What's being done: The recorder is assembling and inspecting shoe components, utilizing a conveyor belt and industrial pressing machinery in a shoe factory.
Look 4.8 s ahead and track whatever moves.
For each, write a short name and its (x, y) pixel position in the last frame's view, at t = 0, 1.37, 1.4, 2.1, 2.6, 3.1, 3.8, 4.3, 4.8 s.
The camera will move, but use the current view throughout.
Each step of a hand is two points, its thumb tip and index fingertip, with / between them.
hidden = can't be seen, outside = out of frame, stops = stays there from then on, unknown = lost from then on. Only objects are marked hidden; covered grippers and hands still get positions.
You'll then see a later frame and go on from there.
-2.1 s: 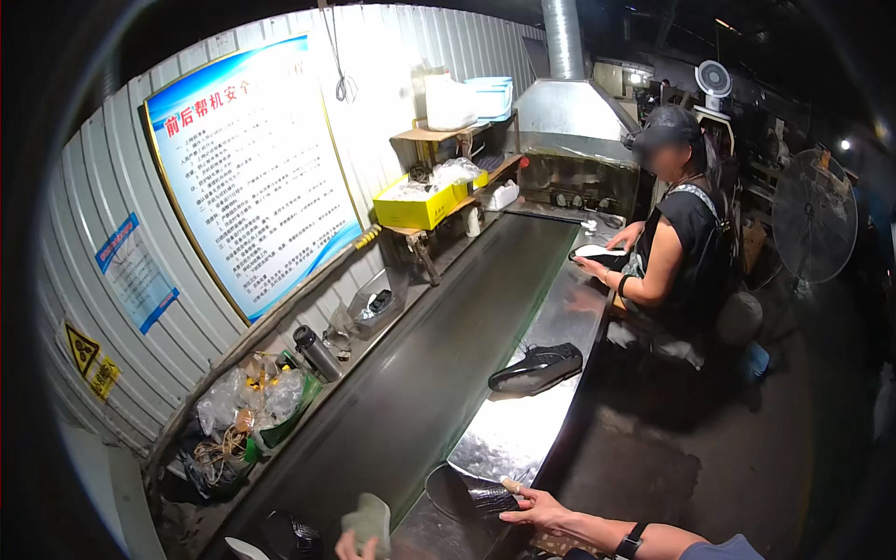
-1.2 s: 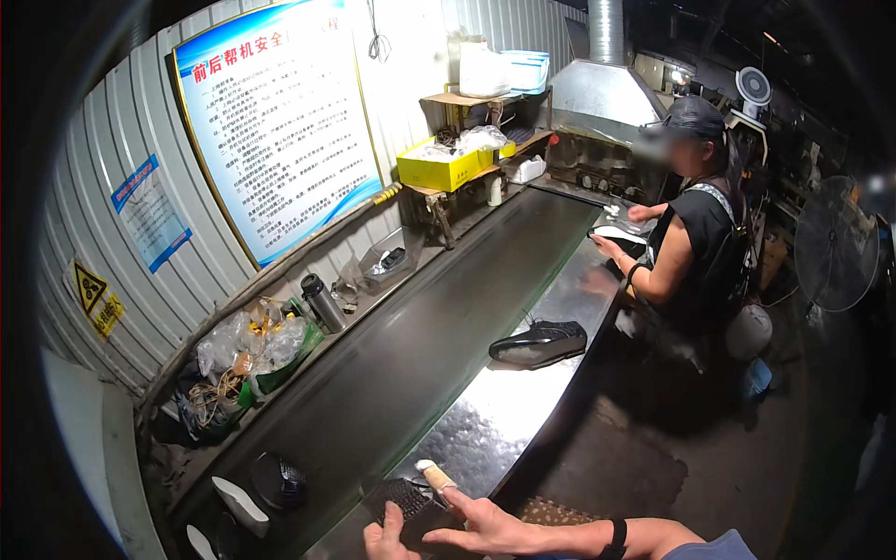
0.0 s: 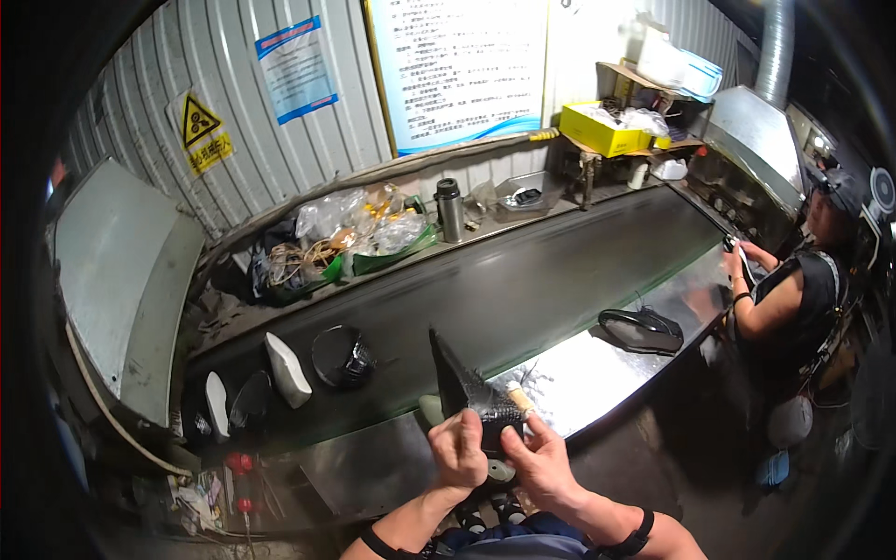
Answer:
black leather shoe upper: (476, 399) (478, 456) (478, 455) (409, 525) hidden hidden hidden hidden hidden
green shoe last: (433, 410) (512, 488) (512, 487) outside outside hidden hidden hidden hidden
left hand: (476, 416)/(478, 435) (464, 424)/(439, 423) (463, 423)/(440, 423) (355, 487)/(352, 496) unknown
right hand: (505, 430)/(506, 414) (517, 508)/(514, 470) (518, 509)/(514, 470) (423, 497)/(419, 468) outside unknown

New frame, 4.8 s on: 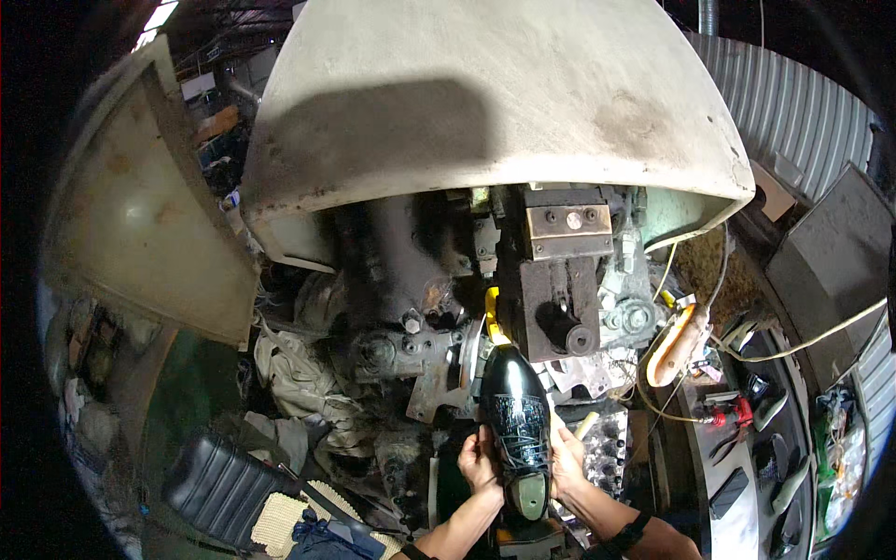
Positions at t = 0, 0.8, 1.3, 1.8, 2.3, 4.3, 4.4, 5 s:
black leather shoe upper: (515, 417) (534, 414) stops
green shoe last: (529, 494) (554, 498) stops
green shoe last: (788, 486) (788, 486) (788, 486) (788, 486) (788, 486) outside outside hidden
left hand: (482, 427)/(490, 437) outside/(443, 537) (472, 483)/(492, 467) (735, 509)/(733, 511) (692, 558)/(685, 551) outside unknown
right hand: (552, 422)/(541, 414) (606, 460)/(601, 444) outside/(679, 542) outside unknown

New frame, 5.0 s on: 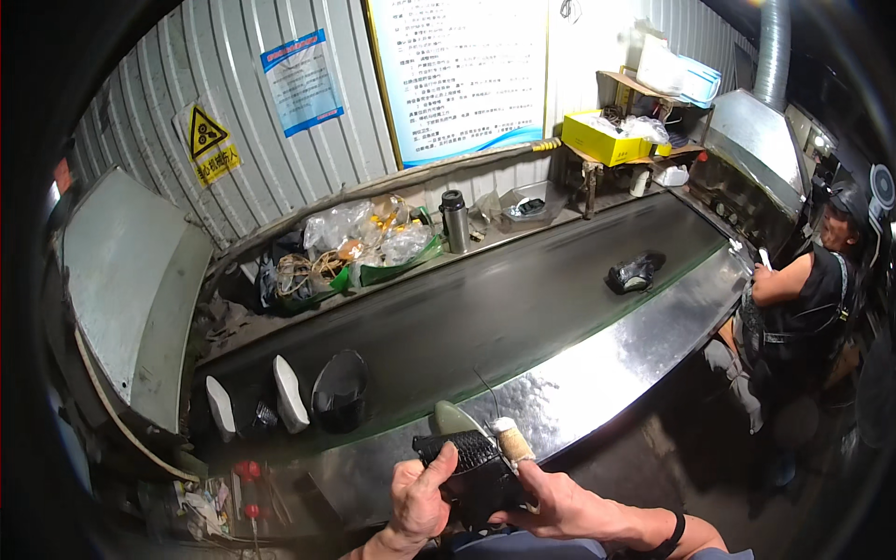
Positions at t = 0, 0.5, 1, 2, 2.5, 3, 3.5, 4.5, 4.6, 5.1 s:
black leather shoe upper: (469, 473) (464, 411) (482, 462) (469, 455) (434, 522) outside hidden hidden hidden hidden
green shoe last: (456, 420) (456, 420) (456, 420) (484, 461) (457, 547) hidden hidden hidden hidden hidden
left hand: (445, 450)/(469, 458) (468, 417)/(476, 443) (460, 429)/(466, 435) (456, 426)/(434, 422) (396, 481)/(390, 487) unknown
right hand: (498, 517)/(508, 476) (502, 435)/(503, 408) (532, 514)/(516, 494) (508, 508)/(503, 470) (472, 487)/(472, 473) outside unknown

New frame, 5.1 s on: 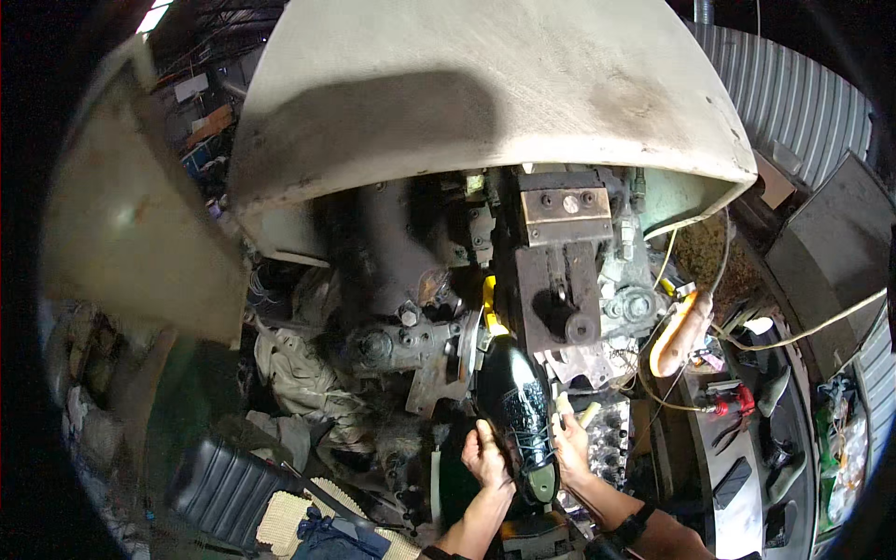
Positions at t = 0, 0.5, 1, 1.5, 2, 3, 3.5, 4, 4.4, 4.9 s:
black leather shoe upper: hidden hidden hidden hidden (395, 551) (680, 514) hidden hidden hidden hidden
black leather shoe upper: (518, 406) (519, 415) (526, 432) (526, 432) (526, 432) (526, 432) (526, 432) (526, 432) (526, 432) (536, 436)
green shoe last: (540, 482) (542, 487) (544, 487) (544, 487) (544, 487) (544, 487) (544, 487) (544, 487) (544, 487) (543, 508)
left hand: (480, 421)/(493, 436) (472, 424)/(487, 426) (499, 520)/(502, 518) (493, 512)/(502, 515) (337, 545)/(341, 521) (695, 462)/(694, 462) (673, 537)/(670, 529) (704, 536)/(706, 519) outside/(612, 559) (447, 547)/(429, 531)
right hand: (552, 415)/(558, 397) (548, 424)/(550, 406) (613, 452)/(628, 444) (651, 446)/(653, 430) (608, 532)/(604, 506) outside/(757, 530) unknown

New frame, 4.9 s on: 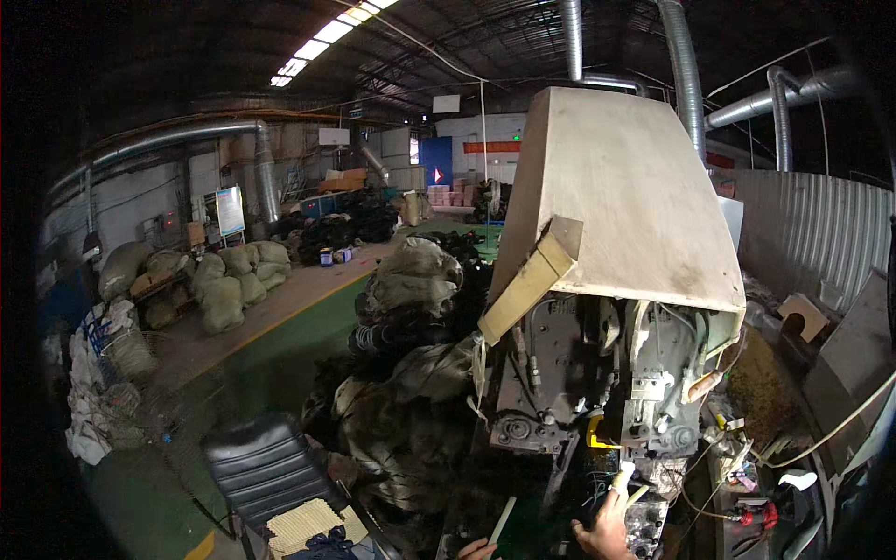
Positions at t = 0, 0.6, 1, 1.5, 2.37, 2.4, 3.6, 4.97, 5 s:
black leather shoe upper: (602, 487) (592, 550) outside hidden hidden hidden hidden hidden hidden
green shoe last: (598, 533) (593, 553) outside hidden hidden hidden hidden hidden hidden
left hand: outside/(494, 546) (555, 517)/(589, 508) outside unknown
right hand: (575, 523)/(617, 482) outside outside/(732, 549) unknown

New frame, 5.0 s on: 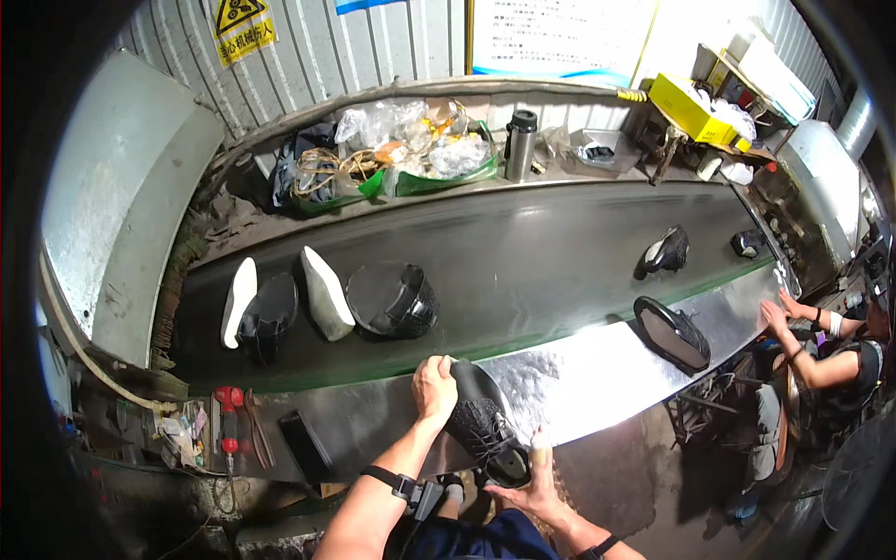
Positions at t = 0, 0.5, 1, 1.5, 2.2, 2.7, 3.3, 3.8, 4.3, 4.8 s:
black leather shoe upper: (483, 419) (491, 440) (468, 442) (356, 556) outside outside outside outside outside outside
green shoe last: (508, 465) (518, 480) (513, 487) outside outside outside outside outside outside outside
left hand: (447, 359)/(445, 361) (486, 391)/(455, 381) (434, 389)/(417, 395) outside unknown
right hand: (495, 483)/(535, 441) (515, 495)/(525, 455) (519, 459)/(537, 407) outside/(320, 547) outside outside outside outside (340, 528)/(342, 514) (351, 536)/(353, 517)

